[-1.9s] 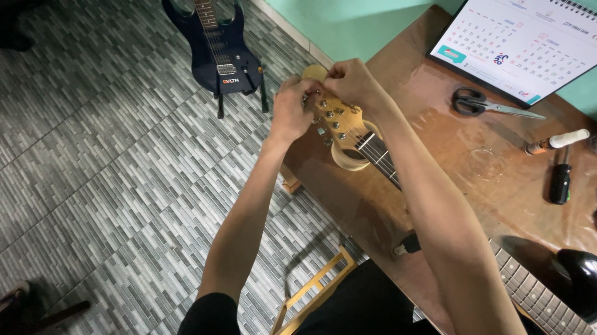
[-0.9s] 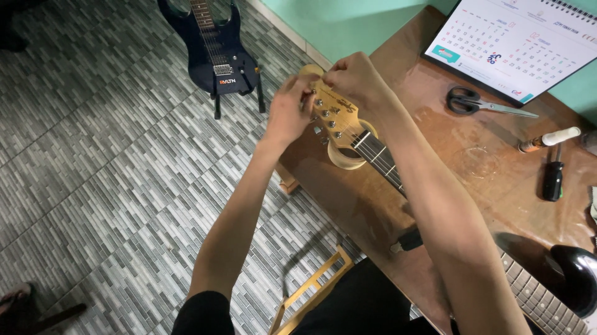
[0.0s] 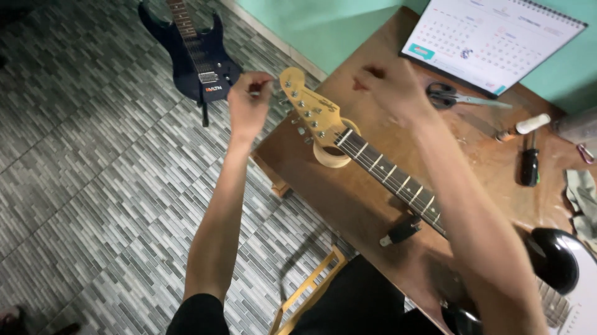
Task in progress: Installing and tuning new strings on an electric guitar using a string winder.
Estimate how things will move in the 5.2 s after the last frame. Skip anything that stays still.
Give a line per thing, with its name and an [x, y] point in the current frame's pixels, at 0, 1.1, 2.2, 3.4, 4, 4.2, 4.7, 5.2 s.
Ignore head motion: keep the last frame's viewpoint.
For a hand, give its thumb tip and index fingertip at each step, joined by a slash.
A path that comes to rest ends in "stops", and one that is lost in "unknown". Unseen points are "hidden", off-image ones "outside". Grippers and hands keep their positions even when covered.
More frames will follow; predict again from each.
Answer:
thin metal guitar string: [461, 150] [483, 165] [569, 312] outside outside outside outside outside
left hand: [268, 83]/[273, 80] [472, 154]/[475, 152] [533, 298]/[541, 297] [529, 329]/outside [527, 329]/outside [500, 308]/[515, 319] outside/[515, 329] outside
right hand: [356, 75]/[355, 88] outside [593, 321]/[582, 305] outside outside outside outside outside

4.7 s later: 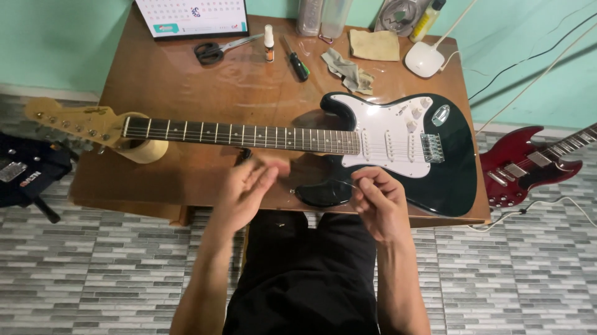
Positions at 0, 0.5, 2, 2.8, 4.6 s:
thin metal guitar string: [331, 182] [347, 172] [312, 174] [295, 178] [307, 184]
left hand: [284, 173]/[290, 167] [308, 168]/[310, 168] [300, 145]/[308, 155] [222, 96]/[227, 91] [213, 114]/[219, 109]
right hand: [363, 182]/[355, 176] [394, 178]/[385, 173] [333, 220]/[348, 196] [365, 281]/[365, 271] [396, 304]/[394, 277]

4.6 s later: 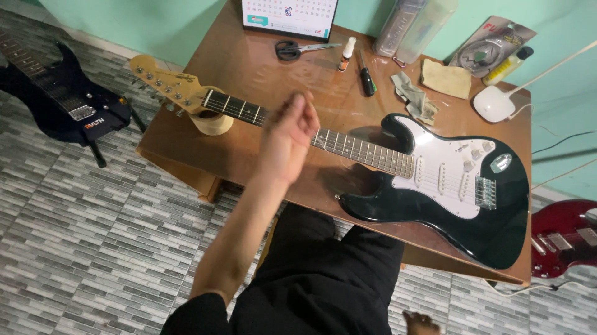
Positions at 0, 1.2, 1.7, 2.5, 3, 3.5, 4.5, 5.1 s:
thin metal guitar string: [350, 191] [407, 213] [415, 214] [439, 211] [512, 190] [501, 190] [500, 185] [499, 184]
left hand: [301, 101]/[307, 98] [406, 211]/[409, 199] [411, 213]/[411, 214] [413, 208]/[414, 200] [446, 178]/[450, 174] [464, 176]/[467, 173] stops
right hand: outside/[404, 309] [408, 216]/[404, 218] [421, 219]/[416, 215] [463, 221]/[458, 219] [525, 198]/[524, 198] [512, 194]/[507, 194] [512, 190]/[508, 189] [504, 186]/[502, 184]

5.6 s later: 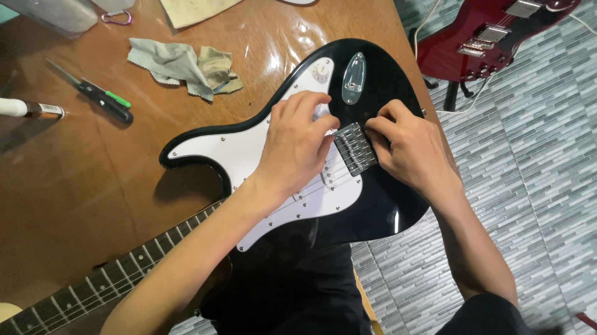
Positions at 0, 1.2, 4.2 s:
thin metal guitar string: [364, 128] [361, 127] [254, 175]
left hand: [325, 136]/[333, 128] [336, 138]/[342, 131] [3, 245]/[13, 241]

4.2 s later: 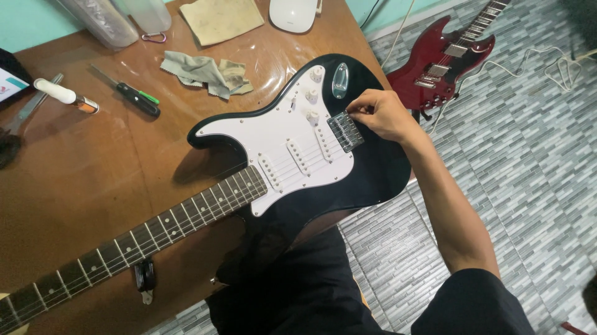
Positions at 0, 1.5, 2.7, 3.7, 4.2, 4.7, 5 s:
thin metal guitar string: [261, 160] [248, 164] outside outside outside outside outside
left hand: [16, 233]/[24, 231] outside outside outside outside stops
right hand: [352, 115]/[345, 108] [336, 117]/[334, 108] outside outside outside outside outside

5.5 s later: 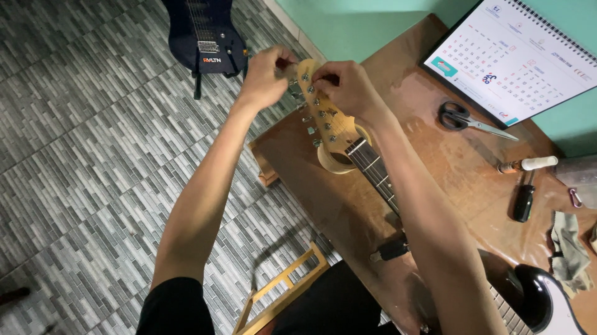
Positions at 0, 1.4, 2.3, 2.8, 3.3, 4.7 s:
thin metal guitar string: [311, 82] [329, 97] [325, 98] [331, 101] [338, 113] [339, 117]
left hand: [292, 74]/[298, 66] [300, 62]/[298, 68] [296, 62]/[296, 64] [289, 63]/[291, 67] [289, 63]/[289, 64] [296, 65]/[294, 63]
right hand: [316, 84]/[309, 86] [354, 116]/[349, 114] [351, 119]/[342, 117] [363, 127]/[353, 122] [380, 157]/[372, 149] [374, 188]/[376, 147]

